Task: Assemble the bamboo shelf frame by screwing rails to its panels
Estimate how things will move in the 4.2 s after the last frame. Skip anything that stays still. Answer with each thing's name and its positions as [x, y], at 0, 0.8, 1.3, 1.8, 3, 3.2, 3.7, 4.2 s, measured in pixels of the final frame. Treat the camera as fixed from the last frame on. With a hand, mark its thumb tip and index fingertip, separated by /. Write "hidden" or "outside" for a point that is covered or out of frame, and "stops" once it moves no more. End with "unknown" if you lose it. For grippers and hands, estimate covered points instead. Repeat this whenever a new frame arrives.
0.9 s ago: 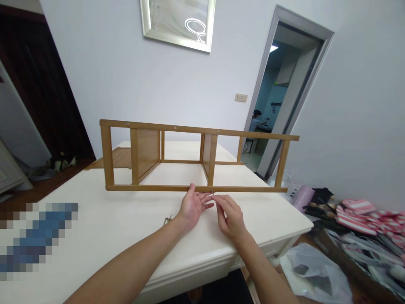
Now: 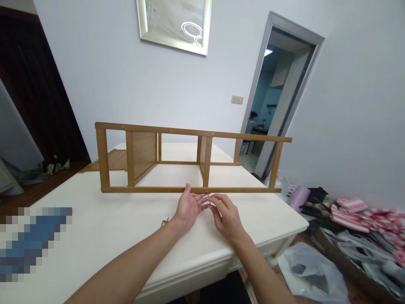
left hand: [189, 183]/[204, 189] [198, 188]/[207, 193] [198, 187]/[204, 194] stops
right hand: [214, 206]/[208, 199] [214, 201]/[213, 205] [214, 203]/[213, 206] [212, 202]/[212, 208] [214, 201]/[212, 206] [215, 203]/[213, 207] [212, 207]/[212, 213] [210, 204]/[210, 209]

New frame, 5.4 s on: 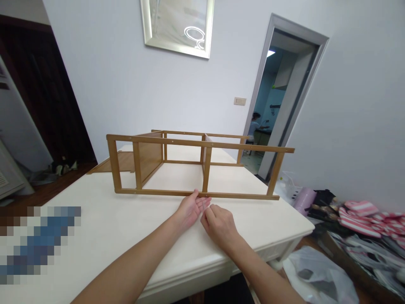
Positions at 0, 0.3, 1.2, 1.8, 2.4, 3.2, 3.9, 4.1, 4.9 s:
bamboo shelf frame: [205, 160] [205, 159] [204, 159] [206, 158] [206, 155] [204, 156] [204, 157] [200, 156] [192, 151]
metal hex key: [208, 214] [206, 217] [199, 225] stops
right hand: [207, 210]/[207, 217] [210, 221]/[213, 229] [224, 201]/[221, 195] [227, 194]/[226, 194] [219, 186]/[220, 188] [231, 185]/[230, 181] [253, 191]/[253, 192] [247, 190]/[247, 192] [213, 189]/[215, 192]

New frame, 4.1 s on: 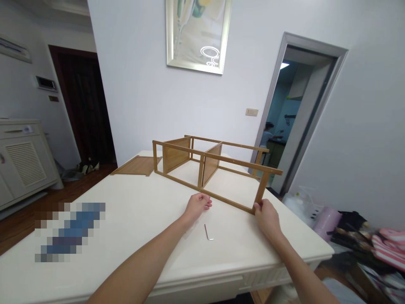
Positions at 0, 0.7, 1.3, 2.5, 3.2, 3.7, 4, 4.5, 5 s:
bamboo shelf frame: [211, 165] [204, 160] [197, 158] [201, 156] [200, 158] [190, 157] [191, 159] [192, 157] [202, 159]
left hand: [211, 196]/[210, 199] [215, 199]/[216, 197] [203, 190]/[200, 190] [174, 185]/[174, 186] [164, 184]/[159, 175] [197, 203]/[199, 202] [196, 198]/[195, 202] [193, 198]/[193, 201] [186, 197]/[188, 198]
right hand: [257, 203]/[257, 205] [222, 199]/[224, 201] [202, 197]/[200, 199] [239, 182]/[239, 182] [217, 193]/[221, 194] [193, 192]/[199, 192] [194, 189]/[197, 192] [209, 168]/[211, 162] [217, 166]/[218, 167]

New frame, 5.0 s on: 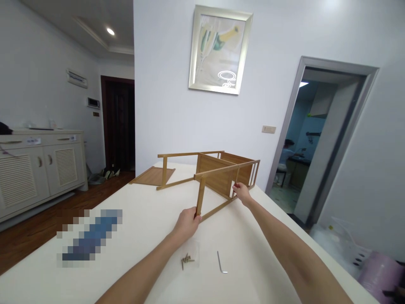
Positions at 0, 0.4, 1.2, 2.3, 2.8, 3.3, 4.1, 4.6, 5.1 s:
bamboo shelf frame: [216, 176] [227, 183] [223, 187] [222, 192] [220, 193] [220, 194] [220, 195] [221, 193] [221, 191]
metal hex key: [220, 263] [220, 263] [220, 263] [220, 263] [220, 263] [219, 264] [236, 244] [244, 213] [232, 191]
left hand: [198, 216]/[200, 218] [185, 210]/[187, 210] [145, 221]/[138, 220] [201, 222]/[200, 221] [215, 229]/[212, 233] [215, 231]/[213, 236] [217, 234]/[214, 238] [223, 222]/[220, 225] [227, 190]/[221, 189]
right hand: [232, 184]/[232, 186] [238, 194]/[240, 197] [231, 204]/[234, 207] [223, 210]/[226, 214] [228, 232]/[227, 226] [223, 275]/[222, 268] [241, 246]/[239, 252] [252, 223]/[245, 216] [234, 202]/[231, 198]

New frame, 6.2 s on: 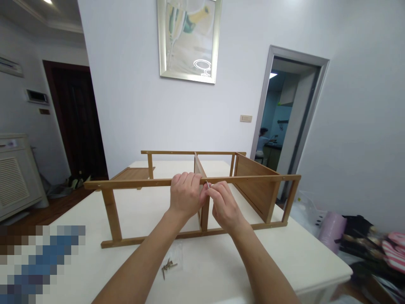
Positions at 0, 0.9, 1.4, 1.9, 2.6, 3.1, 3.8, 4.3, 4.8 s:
left hand: [205, 183]/[201, 181] [205, 182]/[201, 181] [206, 183]/[201, 180] [205, 182]/[201, 180] [206, 182]/[201, 180] [205, 183]/[201, 180] [206, 182]/[202, 179] [204, 186]/[210, 181] [204, 185]/[209, 181]

